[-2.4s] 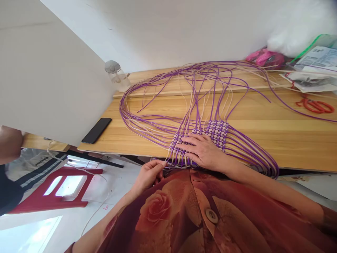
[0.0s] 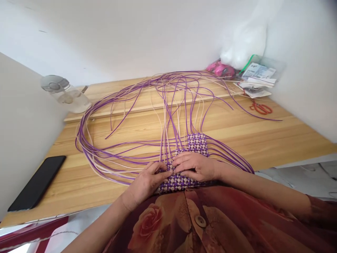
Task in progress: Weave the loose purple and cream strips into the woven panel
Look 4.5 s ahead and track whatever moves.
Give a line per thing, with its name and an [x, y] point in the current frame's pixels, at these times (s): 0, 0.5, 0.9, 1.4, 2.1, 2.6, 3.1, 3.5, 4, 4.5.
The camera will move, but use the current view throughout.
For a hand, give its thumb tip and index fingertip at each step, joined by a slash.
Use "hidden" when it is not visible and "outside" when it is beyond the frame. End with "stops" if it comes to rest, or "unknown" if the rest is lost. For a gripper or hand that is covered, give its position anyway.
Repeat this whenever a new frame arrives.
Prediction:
purple and cream woven panel: [183, 167] [182, 162] [183, 159] [182, 161] [184, 163] [184, 161] [183, 160] [181, 155] [182, 154] [184, 158]
left hand: [164, 178]/[174, 173] [157, 160]/[160, 159] [160, 159]/[160, 158] [165, 160]/[159, 162] [168, 163]/[161, 163] [167, 157]/[159, 158] [165, 155]/[159, 157] [172, 157]/[170, 160] [176, 154]/[173, 155] [174, 158]/[176, 162]
right hand: [183, 173]/[174, 174] [185, 155]/[180, 157] [184, 154]/[180, 157] [179, 155]/[174, 156] [188, 177]/[180, 151] [183, 168]/[176, 144] [184, 166]/[175, 144] unknown

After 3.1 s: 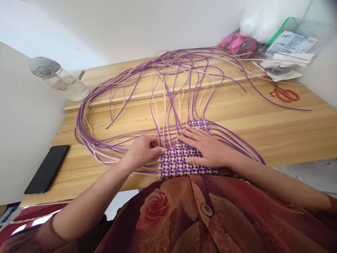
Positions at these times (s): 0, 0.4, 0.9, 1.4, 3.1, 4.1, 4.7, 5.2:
long purple strip: hidden hidden hidden hidden [264, 2] [224, 94] [246, 132] [248, 135]
left hand: [167, 148]/[161, 149] [175, 150]/[173, 154] [180, 147]/[176, 148] [176, 153]/[179, 155] [179, 149]/[176, 151] [181, 148]/[178, 147] stops

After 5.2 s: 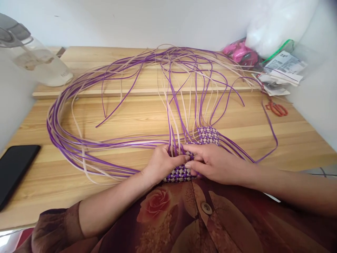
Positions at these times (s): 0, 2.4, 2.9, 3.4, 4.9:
purple and cream woven panel: [194, 160] [199, 159] [198, 163] [196, 160] [200, 164]
long purple strip: [270, 152] [285, 167] [285, 167] [285, 167] [275, 168]
long cream strip: hidden [218, 122] [324, 142] [314, 157] [287, 165]
right hand: [190, 164]/[178, 157] [230, 121]/[223, 124] [183, 146]/[186, 149] [200, 160]/[201, 160] [195, 154]/[191, 155]

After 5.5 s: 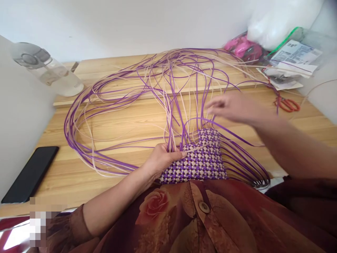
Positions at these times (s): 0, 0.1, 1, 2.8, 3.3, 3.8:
long purple strip: [245, 141] [245, 144] [250, 98] [250, 98] [250, 98] hidden
long cream strip: hidden hidden hidden hidden [139, 122] [194, 50]
left hand: [188, 155]/[186, 151] [189, 155]/[186, 151] [187, 154]/[180, 154] stops
right hand: [210, 112]/[209, 114] [234, 88]/[230, 92] unknown

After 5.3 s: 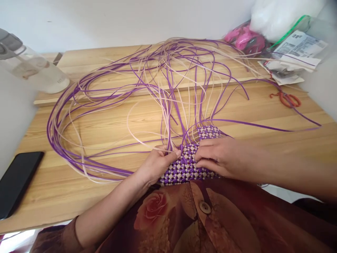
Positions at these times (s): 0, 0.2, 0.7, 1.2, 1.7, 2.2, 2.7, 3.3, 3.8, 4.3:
long purple strip: [261, 126] [265, 127] [266, 129] [271, 126] [274, 129] [270, 128] [256, 98] [242, 67] [247, 64] [247, 64]
long cream strip: [130, 123] [129, 123] [129, 124] [132, 123] [138, 124] [138, 123] [152, 142] [147, 140] hidden hidden
long cream strip: hidden hidden hidden hidden hidden hidden hidden hidden [172, 127] [187, 136]
left hand: [185, 153]/[184, 154] [185, 154]/[182, 157] [184, 152]/[182, 156] [185, 152]/[182, 159] [186, 154]/[182, 159] [187, 155]/[184, 156] [184, 164]/[184, 163] [183, 163]/[180, 163] [183, 163]/[178, 158] [182, 164]/[180, 161]
right hand: [198, 166]/[199, 167] [190, 168]/[186, 166] [197, 173]/[199, 173] [199, 180]/[200, 180] [189, 175]/[195, 177] [176, 144]/[181, 147] unknown

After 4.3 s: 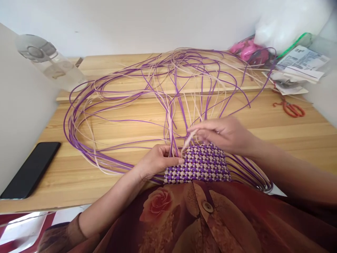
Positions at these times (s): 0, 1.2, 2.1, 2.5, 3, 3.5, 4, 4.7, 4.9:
long cream strip: [192, 135] [188, 176] [221, 189] stops
left hand: [186, 162]/[184, 160] [188, 161]/[183, 159] [187, 160]/[183, 160] [187, 158]/[184, 158] [188, 161]/[183, 158] [187, 155]/[184, 155] [190, 156]/[185, 155] [186, 152]/[183, 155] [191, 155]/[186, 155]
right hand: [199, 132]/[190, 130] [195, 175]/[195, 182] [181, 148]/[178, 149] [194, 156]/[197, 159] [189, 144]/[188, 147] [192, 155]/[192, 161] [191, 158]/[198, 162] [197, 153]/[204, 156] [198, 157]/[204, 159]

